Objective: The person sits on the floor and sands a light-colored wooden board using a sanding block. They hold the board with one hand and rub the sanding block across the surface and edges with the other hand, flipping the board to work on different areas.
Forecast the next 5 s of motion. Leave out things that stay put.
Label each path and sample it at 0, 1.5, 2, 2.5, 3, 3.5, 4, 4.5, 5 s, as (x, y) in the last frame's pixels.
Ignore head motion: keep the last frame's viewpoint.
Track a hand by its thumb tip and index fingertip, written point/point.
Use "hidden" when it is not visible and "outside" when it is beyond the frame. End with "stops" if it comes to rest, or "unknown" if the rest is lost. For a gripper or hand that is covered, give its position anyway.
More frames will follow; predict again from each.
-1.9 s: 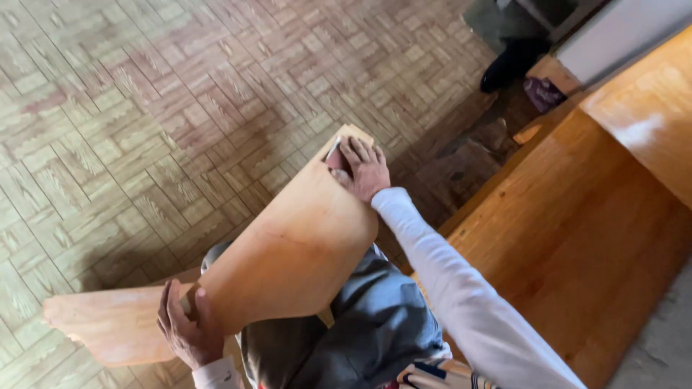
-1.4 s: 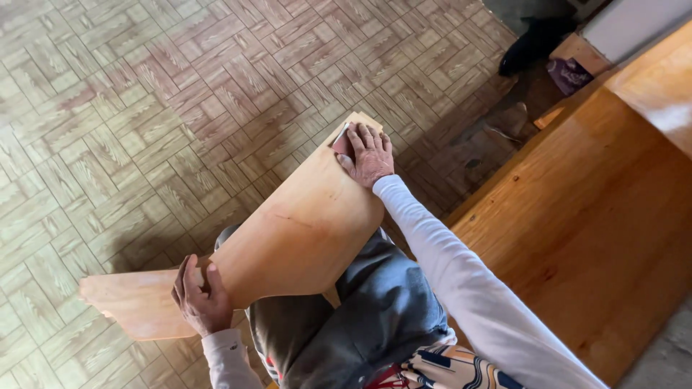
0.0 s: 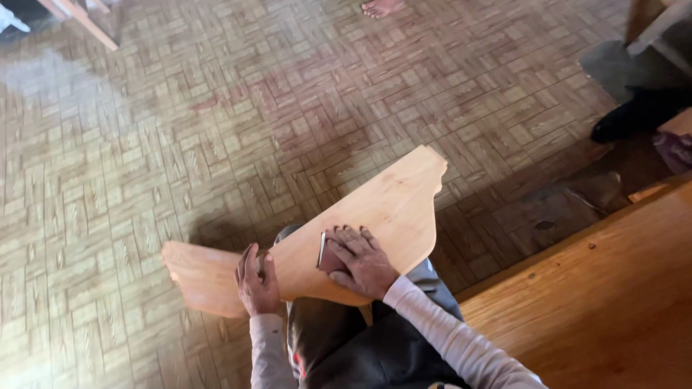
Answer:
light-colored shaped wooden board: (368, 225) (357, 231) (356, 240) (358, 234) (355, 234) (355, 235) (355, 234) (359, 236) (352, 236)
reddish-brown sanding block: (331, 253) (315, 227) (378, 198) (332, 236) (332, 235) (332, 236) (346, 233) (331, 225) (384, 184)
left hand: (268, 257)/(256, 245) (248, 265)/(244, 248) (251, 260)/(249, 244) (250, 263)/(247, 246) (250, 261)/(248, 245) (250, 261)/(248, 244) (252, 261)/(250, 245) (316, 243)/(289, 231) (337, 259)/(307, 240)
right hand: (327, 279)/(326, 241) (317, 249)/(316, 242) (375, 213)/(379, 183) (332, 259)/(333, 224) (332, 257)/(333, 223) (331, 258)/(333, 223) (351, 250)/(345, 228) (338, 234)/(333, 224) (380, 203)/(376, 181)

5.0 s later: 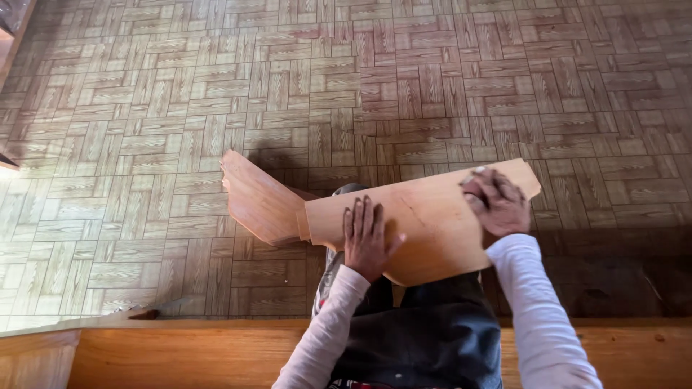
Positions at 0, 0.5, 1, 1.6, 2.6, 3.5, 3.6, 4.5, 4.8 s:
light-colored shaped wooden board: (427, 221) (437, 222) (432, 220) (437, 221) (444, 223) (437, 231) (439, 230) (440, 218) (444, 220)
reddish-brown sanding block: (477, 185) (369, 210) (343, 235) (377, 217) (331, 221) (447, 195) (409, 204) (483, 176) (349, 219)
left hand: (404, 237)/(381, 207) (447, 325)/(439, 271) (445, 316)/(434, 267) (438, 320)/(437, 267) (441, 319)/(437, 266) (390, 255)/(371, 225) (370, 238)/(355, 211) (329, 215)/(322, 194) (312, 214)/(312, 195)
right hand: (463, 202)/(469, 179) (366, 232)/(362, 204) (340, 258)/(331, 231) (378, 239)/(370, 211) (333, 242)/(325, 217) (438, 207)/(440, 183) (406, 221)/(403, 195) (468, 188)/(473, 169) (347, 242)/(343, 216)

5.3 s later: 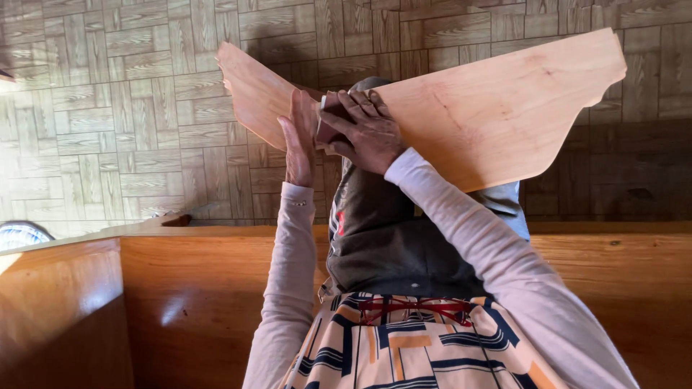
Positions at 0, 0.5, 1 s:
light-colored shaped wooden board: (476, 113) (460, 116) (473, 107)
reddish-brown sanding block: (333, 119) (330, 126) (353, 124)
left hand: (282, 119)/(294, 91) (264, 124)/(285, 97) (284, 110)/(297, 86)
right hand: (330, 147)/(320, 114) (324, 150)/(321, 119) (345, 150)/(347, 118)

